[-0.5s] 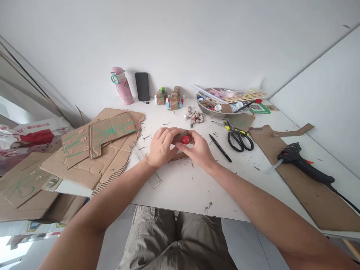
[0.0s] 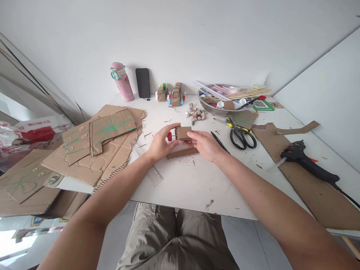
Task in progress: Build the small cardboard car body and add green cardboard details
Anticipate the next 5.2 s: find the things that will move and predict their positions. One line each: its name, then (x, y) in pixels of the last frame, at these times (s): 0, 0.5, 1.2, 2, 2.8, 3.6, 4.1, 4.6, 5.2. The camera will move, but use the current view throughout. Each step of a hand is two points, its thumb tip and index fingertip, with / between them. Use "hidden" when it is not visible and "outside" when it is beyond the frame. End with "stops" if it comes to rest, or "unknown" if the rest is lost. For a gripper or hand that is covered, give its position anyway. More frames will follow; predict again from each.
black hot glue gun: (305, 160) (305, 160) (305, 160) (305, 160) (305, 160) (292, 117) (188, 126) (211, 123) (199, 132)
left hand: (182, 141)/(178, 125) (177, 140)/(178, 130) (177, 140)/(178, 131) (178, 138)/(179, 136) (179, 142)/(178, 136) (176, 144)/(178, 131) stops
right hand: (182, 133)/(178, 136) (180, 140)/(174, 131) (181, 139)/(175, 132) (179, 138)/(171, 134) (241, 123)/(243, 115) (257, 127)/(272, 130) (178, 133)/(185, 131) (196, 127)/(196, 134) (187, 136)/(195, 146)

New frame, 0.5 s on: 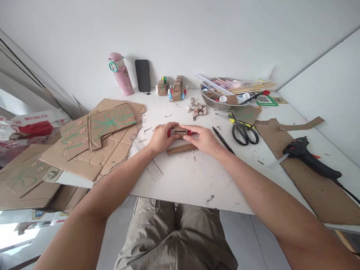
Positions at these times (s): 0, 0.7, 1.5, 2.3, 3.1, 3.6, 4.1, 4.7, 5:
black hot glue gun: (307, 156) (307, 156) (307, 156) (307, 156) (298, 112) (190, 121) (214, 118) (200, 127) (200, 127)
right hand: (181, 135)/(174, 126) (181, 134)/(176, 127) (180, 133)/(172, 129) (244, 118)/(246, 110) (261, 122)/(277, 126) (179, 129)/(186, 126) (198, 121)/(198, 129) (188, 131)/(196, 141) (188, 131)/(195, 141)

